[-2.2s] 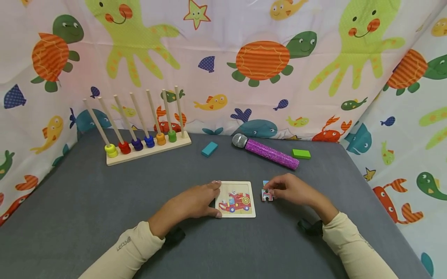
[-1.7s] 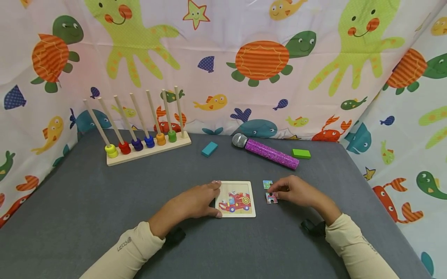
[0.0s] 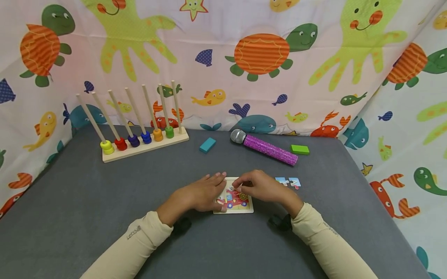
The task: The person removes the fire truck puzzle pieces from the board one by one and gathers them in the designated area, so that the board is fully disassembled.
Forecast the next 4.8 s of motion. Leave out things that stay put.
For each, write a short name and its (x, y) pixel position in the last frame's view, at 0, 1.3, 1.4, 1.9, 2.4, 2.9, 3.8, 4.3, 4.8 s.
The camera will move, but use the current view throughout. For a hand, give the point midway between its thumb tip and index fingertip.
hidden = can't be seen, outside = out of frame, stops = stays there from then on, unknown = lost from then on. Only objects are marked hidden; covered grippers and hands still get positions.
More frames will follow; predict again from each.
red and blue truck-cab puzzle piece: (233, 195) (232, 195) (232, 195) (232, 194) (238, 191) (250, 188) (268, 190) (277, 192) (284, 194)
right hand: (237, 187) (233, 184) (233, 184) (232, 187) (239, 182) (250, 181) (267, 184) (278, 184) (284, 185)

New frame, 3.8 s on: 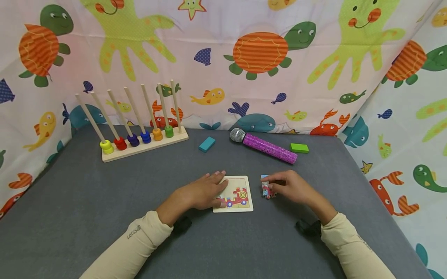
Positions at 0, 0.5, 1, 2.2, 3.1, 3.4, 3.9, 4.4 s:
red and blue truck-cab puzzle piece: (267, 188) (277, 191) (284, 192) stops
right hand: (266, 183) (277, 183) (283, 184) (267, 182) (241, 183) (239, 184) (238, 188) (238, 192)

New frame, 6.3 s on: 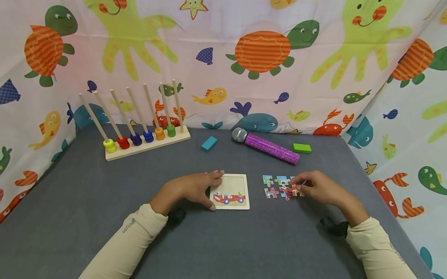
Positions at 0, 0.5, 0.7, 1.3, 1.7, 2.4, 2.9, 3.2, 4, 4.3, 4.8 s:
right hand: (293, 185) (296, 189) (298, 189) (300, 183) (285, 180) (252, 190) (232, 192) (226, 192) (224, 196) (224, 192) (219, 197)

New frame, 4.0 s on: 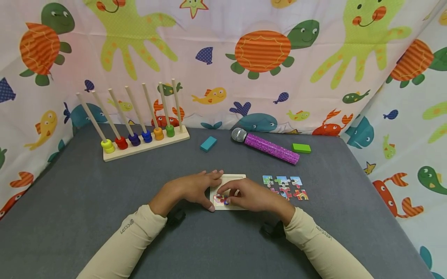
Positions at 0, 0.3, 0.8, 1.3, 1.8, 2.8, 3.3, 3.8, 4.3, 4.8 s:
red truck-bumper puzzle piece: (219, 200) (219, 200) (219, 200) (221, 196) (232, 195) (259, 195) (273, 205) (275, 208) stops
right hand: (224, 196) (224, 193) (219, 198) (222, 192) (231, 189) (259, 189) (271, 199) (276, 198) (266, 196) (249, 196)

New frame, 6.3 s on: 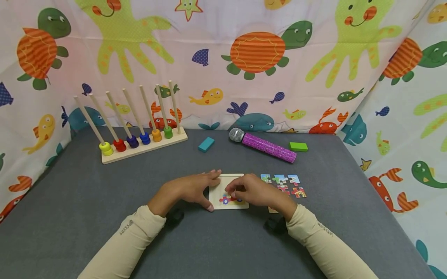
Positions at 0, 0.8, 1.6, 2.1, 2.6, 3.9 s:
truck front-wheel puzzle piece: (227, 201) (227, 200) (235, 198) (253, 195) (268, 195) (286, 205)
right hand: (231, 192) (229, 193) (236, 192) (255, 190) (268, 190) (284, 199)

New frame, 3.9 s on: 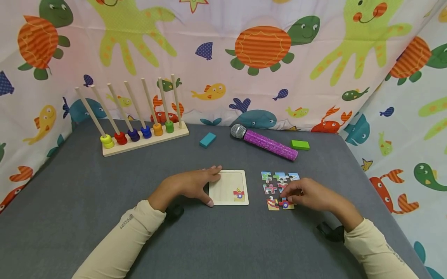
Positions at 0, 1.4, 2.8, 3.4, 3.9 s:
truck rear-wheel puzzle piece: (240, 196) (240, 196) (239, 195) (239, 196) (252, 193)
right hand: (285, 198) (250, 190) (240, 189) (239, 192) (250, 189)

